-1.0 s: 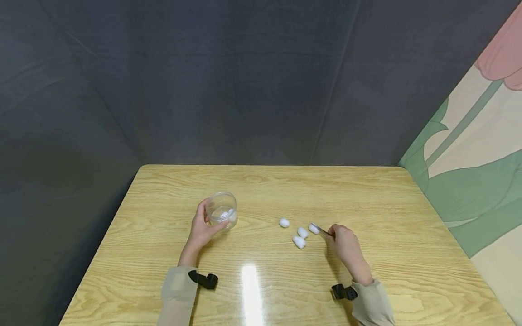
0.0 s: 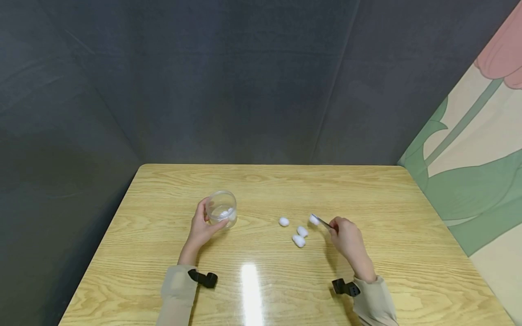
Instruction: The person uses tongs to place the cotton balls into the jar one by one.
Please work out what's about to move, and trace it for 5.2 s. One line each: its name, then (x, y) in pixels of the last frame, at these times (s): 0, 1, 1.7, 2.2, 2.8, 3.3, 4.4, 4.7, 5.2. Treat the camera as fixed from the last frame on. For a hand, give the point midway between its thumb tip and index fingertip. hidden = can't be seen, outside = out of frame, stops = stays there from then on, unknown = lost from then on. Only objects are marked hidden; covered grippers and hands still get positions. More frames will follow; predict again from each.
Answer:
metal tweezers: (323, 222) (317, 212) (310, 207) (304, 202) (299, 201) (292, 199) (276, 197) (270, 196) (261, 196)
white cotton ball: (314, 219) (309, 209) (302, 203) (296, 200) (290, 197) (283, 196) (267, 195) (261, 194) (251, 193)
right hand: (336, 229) (331, 219) (324, 213) (318, 209) (312, 206) (305, 205) (289, 203) (283, 202) (275, 202)

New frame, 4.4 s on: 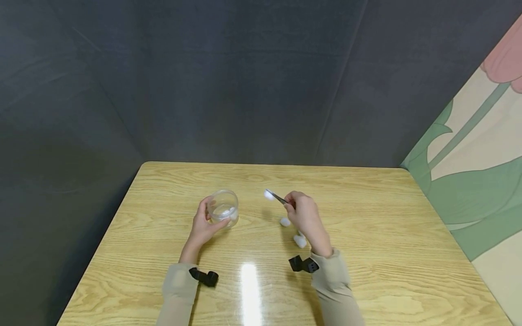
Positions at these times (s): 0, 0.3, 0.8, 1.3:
metal tweezers: (278, 197) (271, 197) (263, 196) (254, 197)
white cotton ball: (269, 195) (262, 194) (253, 193) (245, 194)
right hand: (291, 204) (285, 203) (277, 202) (267, 203)

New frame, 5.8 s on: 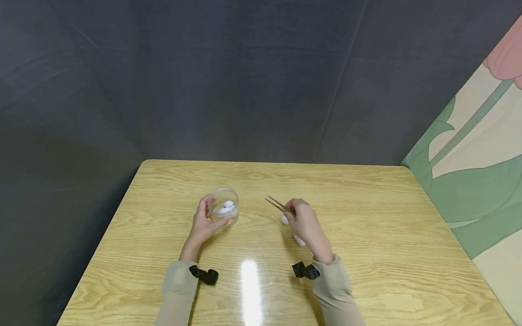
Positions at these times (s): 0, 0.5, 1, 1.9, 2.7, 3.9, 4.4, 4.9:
metal tweezers: (277, 204) (288, 206) (293, 210) (297, 221) (296, 225) (298, 219) (298, 216) (298, 213)
white cotton ball: (285, 220) (285, 220) (285, 220) (285, 220) (286, 221) (287, 215) (288, 211) (286, 207)
right hand: (291, 211) (300, 213) (306, 217) (308, 228) (307, 232) (309, 226) (311, 223) (310, 220)

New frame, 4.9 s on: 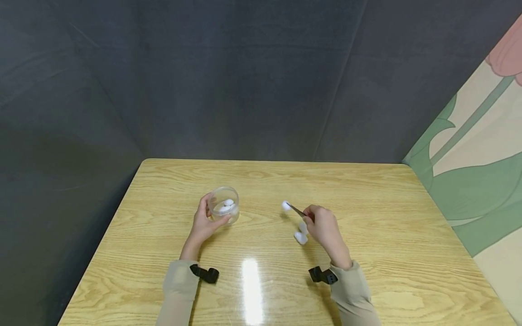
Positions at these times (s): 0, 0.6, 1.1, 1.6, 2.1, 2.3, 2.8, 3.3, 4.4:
metal tweezers: (298, 211) (294, 207) (289, 205) (284, 204) (278, 203) (274, 203) (266, 201) (255, 198) (238, 201)
white cotton ball: (286, 206) (281, 202) (277, 199) (272, 198) (266, 198) (262, 198) (254, 196) (242, 194) (230, 205)
right hand: (310, 218) (305, 213) (301, 211) (296, 210) (290, 209) (286, 209) (278, 206) (267, 204) (250, 206)

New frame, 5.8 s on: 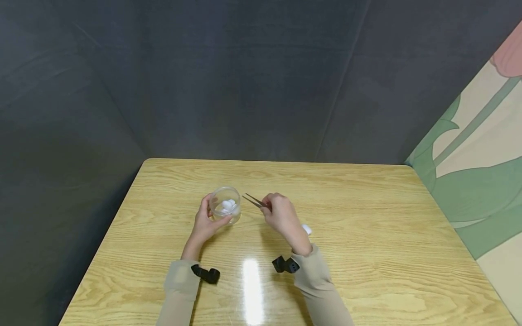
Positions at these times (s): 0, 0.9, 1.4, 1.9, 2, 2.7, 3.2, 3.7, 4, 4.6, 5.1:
metal tweezers: (255, 201) (267, 203) (275, 203) (282, 206) (284, 206) (294, 208) (303, 209) (310, 219) (313, 224) (316, 234) (315, 235)
right hand: (268, 207) (280, 210) (288, 211) (295, 213) (296, 212) (308, 215) (316, 217) (322, 226) (327, 232) (328, 241) (327, 242)

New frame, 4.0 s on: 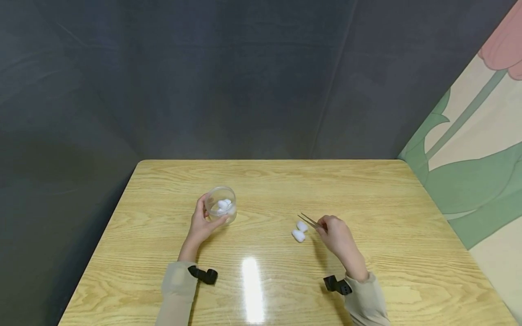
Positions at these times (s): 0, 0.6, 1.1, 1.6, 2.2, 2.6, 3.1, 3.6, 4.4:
metal tweezers: (310, 221) (313, 230) (312, 232) (313, 230) (312, 223) (312, 220) (306, 214) (300, 211) (293, 207)
white cotton ball: (302, 226) (302, 226) (302, 227) (302, 225) (301, 217) (300, 213) (294, 207) (287, 203) (281, 200)
right hand: (324, 228) (325, 236) (324, 238) (327, 237) (325, 230) (324, 226) (318, 221) (312, 217) (305, 213)

